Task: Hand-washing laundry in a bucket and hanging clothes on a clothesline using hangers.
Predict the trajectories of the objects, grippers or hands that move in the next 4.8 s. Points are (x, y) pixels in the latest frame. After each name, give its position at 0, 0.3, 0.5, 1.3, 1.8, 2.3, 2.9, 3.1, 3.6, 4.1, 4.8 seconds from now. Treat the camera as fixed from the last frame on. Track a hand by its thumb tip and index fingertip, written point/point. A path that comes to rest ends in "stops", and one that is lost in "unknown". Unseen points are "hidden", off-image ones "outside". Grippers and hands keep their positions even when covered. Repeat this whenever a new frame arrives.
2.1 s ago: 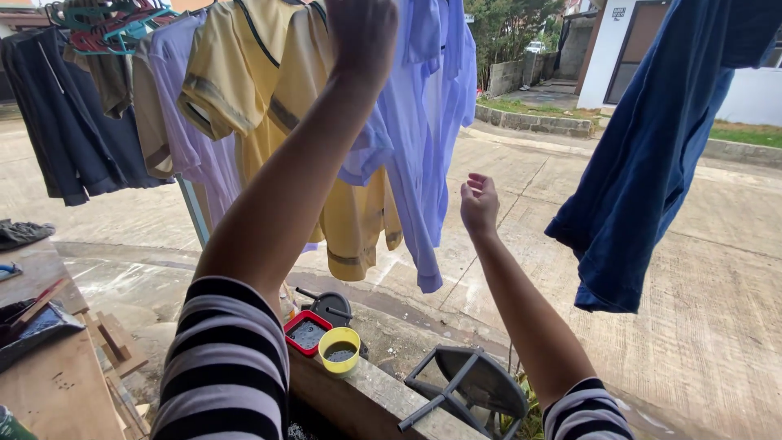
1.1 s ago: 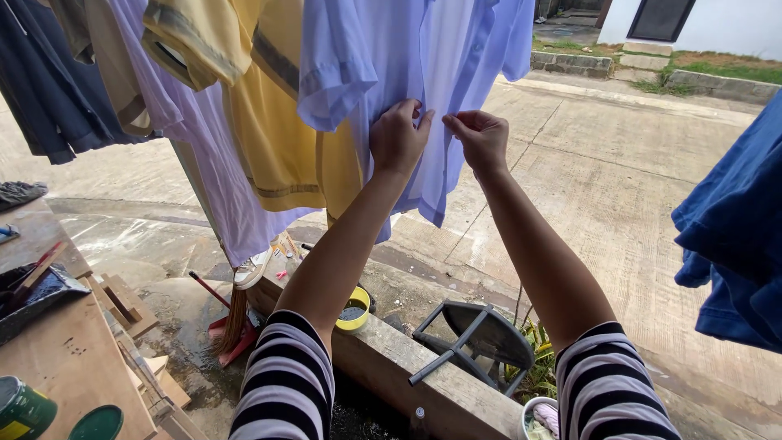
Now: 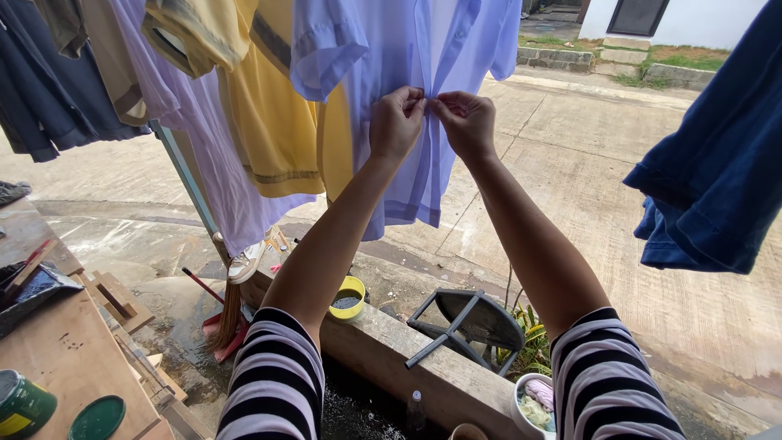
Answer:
lavender button-up shirt: (409, 86) (412, 91) (414, 94) (431, 94) (432, 92) (435, 87) (430, 88) (432, 88) (430, 102) (426, 107) (404, 205)
left hand: (424, 98)/(422, 94) (424, 98)/(426, 92) (428, 98)/(419, 85) (440, 95)/(428, 78) (445, 98)/(435, 79) (442, 92)/(435, 96) (439, 91)/(434, 97) (441, 89)/(435, 93) (448, 96)/(441, 97) (443, 93)/(440, 97) (476, 354)/(474, 345)
right hand: (430, 102)/(432, 99) (433, 97)/(435, 95) (435, 101)/(436, 98) (449, 96)/(448, 91) (445, 97)/(442, 96) (450, 90)/(447, 93) (449, 90)/(445, 90) (456, 90)/(449, 86) (451, 88)/(449, 91) (450, 99)/(445, 95) (490, 312)/(480, 297)

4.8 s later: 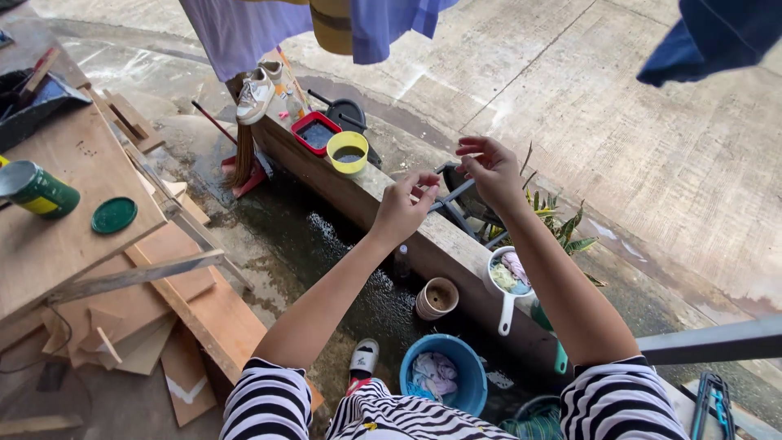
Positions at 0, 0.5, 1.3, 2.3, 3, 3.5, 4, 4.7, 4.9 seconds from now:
green plaid garment: (535, 427) (535, 427) (535, 427) (543, 417) (546, 422) (558, 425) (566, 427) outside outside
left hand: (439, 187)/(440, 182) (465, 310)/(464, 303) outside outside outside outside outside outside outside
right hand: (465, 158)/(460, 142) (476, 288)/(468, 273) outside (602, 429)/(605, 423) (620, 424)/(614, 423) (591, 410)/(585, 409) outside outside outside

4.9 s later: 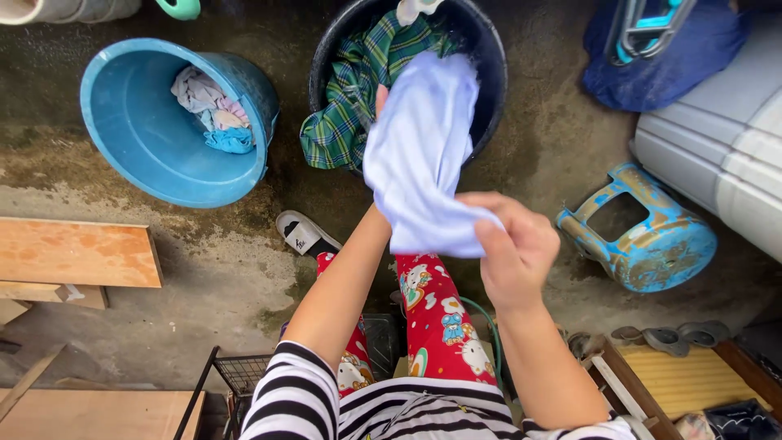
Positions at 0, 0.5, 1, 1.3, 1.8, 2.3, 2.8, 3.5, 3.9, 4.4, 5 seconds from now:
lavender button-up shirt: (422, 153) (471, 147) (444, 157) (431, 150) (438, 168) (426, 160) (390, 156) outside hidden hidden hidden
left hand: (421, 150)/(411, 128) (482, 195)/(469, 159) (398, 123)/(398, 115) (381, 121)/(388, 111) (412, 151)/(414, 145) (441, 142)/(441, 138) (342, 180)/(365, 158) outside unknown
right hand: (482, 218)/(479, 232) (520, 134)/(516, 131) (492, 111)/(442, 114) (497, 118)/(452, 112) (470, 124)/(453, 123) (420, 155)/(430, 153) (447, 175)/(444, 157) unknown

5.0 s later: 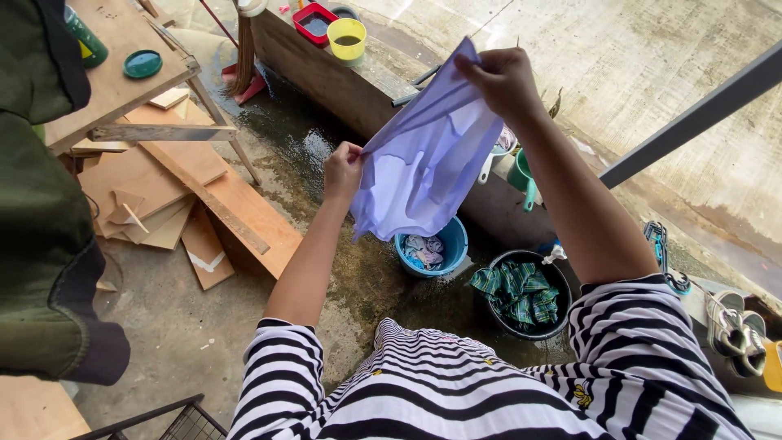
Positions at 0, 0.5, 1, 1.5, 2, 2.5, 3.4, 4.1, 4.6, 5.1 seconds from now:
lavender button-up shirt: (425, 159) (419, 155) (413, 170) (419, 192) (463, 219) (557, 263) (618, 256) (596, 229) (513, 162) (379, 161)
black plastic hanger: hidden hidden hidden hidden hidden (650, 252) (603, 269) (667, 244) (557, 159) (439, 88)
left hand: (363, 152)/(361, 151) (370, 152)/(349, 149) (343, 164)/(337, 164) (356, 155)/(347, 147) (427, 195)/(422, 184) (547, 243)/(558, 230) (601, 282)/(615, 267) (571, 208)/(584, 194) (538, 153)/(545, 139) (432, 77)/(413, 60)
right hand: (458, 62)/(457, 77) (478, 55)/(467, 71) (513, 68)/(498, 85) (503, 131)/(501, 131) (548, 201)/(549, 197) (582, 279)/(577, 276) (589, 308)/(593, 313) (732, 310)/(728, 307) (614, 208)/(614, 207) (428, 138)/(439, 130)

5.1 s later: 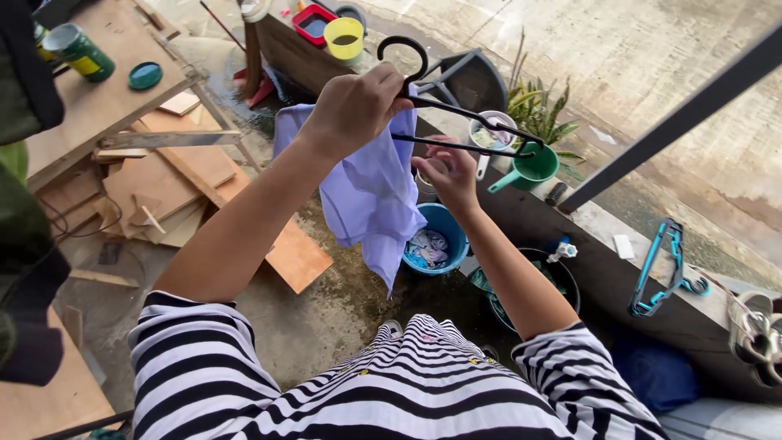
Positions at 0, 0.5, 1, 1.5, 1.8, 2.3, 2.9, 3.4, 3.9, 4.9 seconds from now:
lavender button-up shirt: (364, 189) (313, 170) (316, 176) (304, 150) (308, 118) (333, 73) (329, 29) (329, 25) (305, 27) (264, 79)
black plastic hanger: (422, 112) (282, 134) (298, 121) (256, 84) (286, 29) outside outside outside outside outside
left hand: (411, 104)/(392, 89) (282, 138)/(262, 123) (286, 129)/(283, 127) (258, 92)/(241, 80) (259, 81)/(256, 44) (253, 26)/(236, 26) outside outside outside outside
right hand: (420, 158)/(431, 149) (373, 115)/(352, 118) (335, 116)/(307, 92) (328, 79)/(328, 69) (344, 31)/(340, 15) outside outside outside outside outside

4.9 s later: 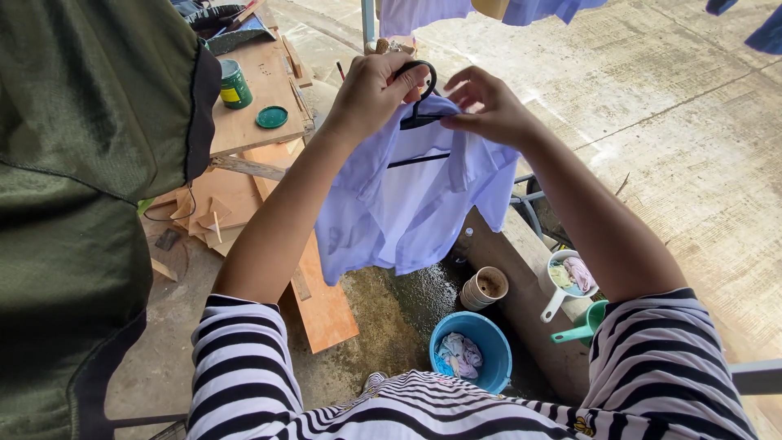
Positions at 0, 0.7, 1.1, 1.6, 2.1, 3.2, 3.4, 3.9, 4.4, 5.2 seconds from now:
lavender button-up shirt: (409, 189) (397, 178) (460, 145) (529, 58) outside outside outside outside outside outside
black plastic hanger: (417, 119) (418, 93) (500, 38) outside hidden hidden hidden hidden hidden hidden
left hand: (428, 70)/(420, 84) (434, 29)/(424, 51) (443, 96)/(422, 74) outside outside unknown
right hand: (443, 125)/(441, 99) (429, 97)/(439, 81) (510, 41)/(511, 32) outside outside outside outside outside outside outside

